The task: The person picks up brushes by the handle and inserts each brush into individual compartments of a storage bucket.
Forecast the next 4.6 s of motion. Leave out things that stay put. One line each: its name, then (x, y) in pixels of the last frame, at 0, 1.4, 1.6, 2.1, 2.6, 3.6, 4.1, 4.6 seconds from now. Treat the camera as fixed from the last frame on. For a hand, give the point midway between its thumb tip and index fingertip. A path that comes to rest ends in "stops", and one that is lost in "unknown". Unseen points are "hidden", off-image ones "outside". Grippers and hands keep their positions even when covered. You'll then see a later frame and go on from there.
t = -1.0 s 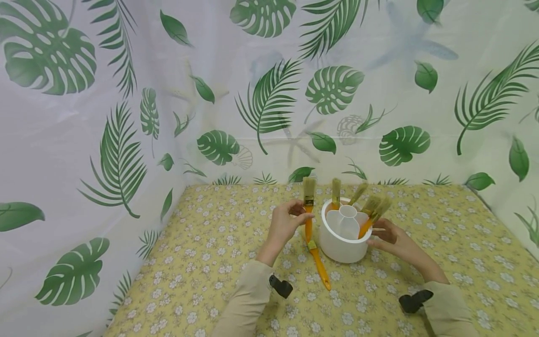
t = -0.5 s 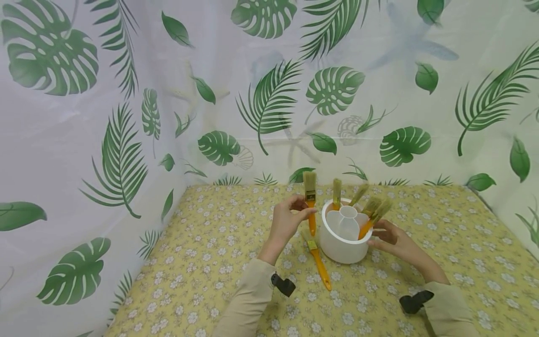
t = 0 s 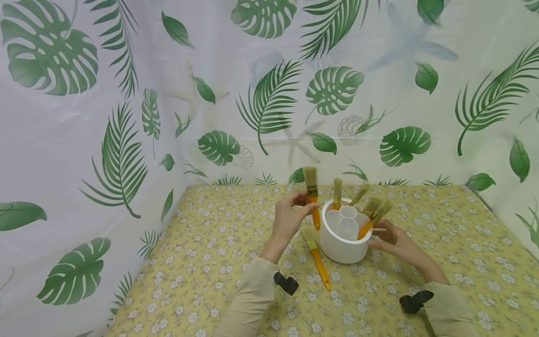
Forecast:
orange-handled paintbrush: (313, 198) (327, 197) (328, 198) (330, 201) (331, 204) (329, 215) (327, 209) (327, 209)
left hand: (321, 198) (333, 196) (335, 197) (336, 199) (336, 201) (330, 204) (324, 207) (321, 211)

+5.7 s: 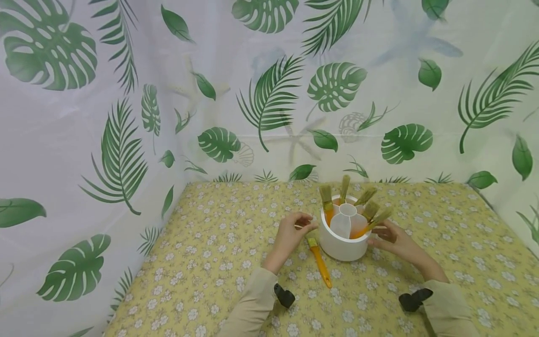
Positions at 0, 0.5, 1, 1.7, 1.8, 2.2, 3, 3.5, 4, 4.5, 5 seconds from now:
left hand: (319, 218) (319, 223) (317, 230) (319, 243) (319, 244) (319, 247) stops

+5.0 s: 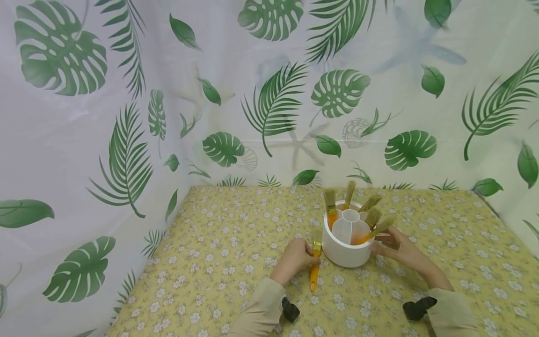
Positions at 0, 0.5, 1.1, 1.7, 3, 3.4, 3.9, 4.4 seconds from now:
orange-handled paintbrush: (316, 258) (314, 257) (314, 257) (310, 253) (305, 240) (304, 234) (304, 228) (305, 223)
left hand: (320, 253) (317, 252) (317, 252) (315, 249) (311, 233) (311, 229) (310, 224) (311, 220)

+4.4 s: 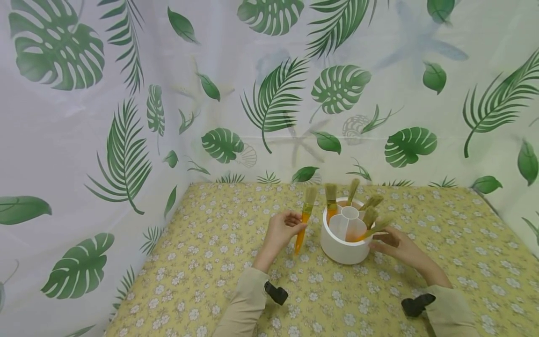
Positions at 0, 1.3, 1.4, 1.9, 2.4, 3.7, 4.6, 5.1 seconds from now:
orange-handled paintbrush: (304, 220) (314, 212) (315, 211) (318, 204) (321, 201) (335, 204) (339, 210) (337, 219)
left hand: (310, 218) (320, 212) (320, 211) (323, 205) (326, 203) (338, 205) (340, 210) (340, 212)

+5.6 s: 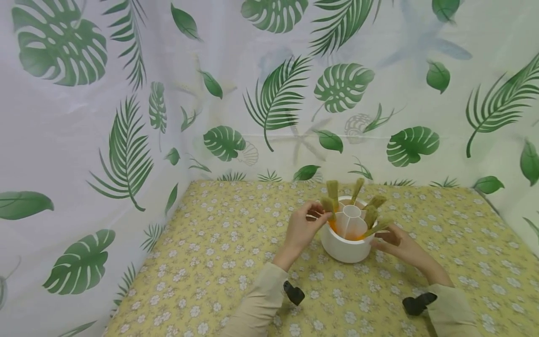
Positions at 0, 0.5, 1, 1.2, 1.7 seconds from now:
left hand: (332, 209) (328, 206) (325, 201) (324, 199) (321, 198)
right hand: (373, 228) (374, 222) (375, 217) (376, 214) (378, 211)

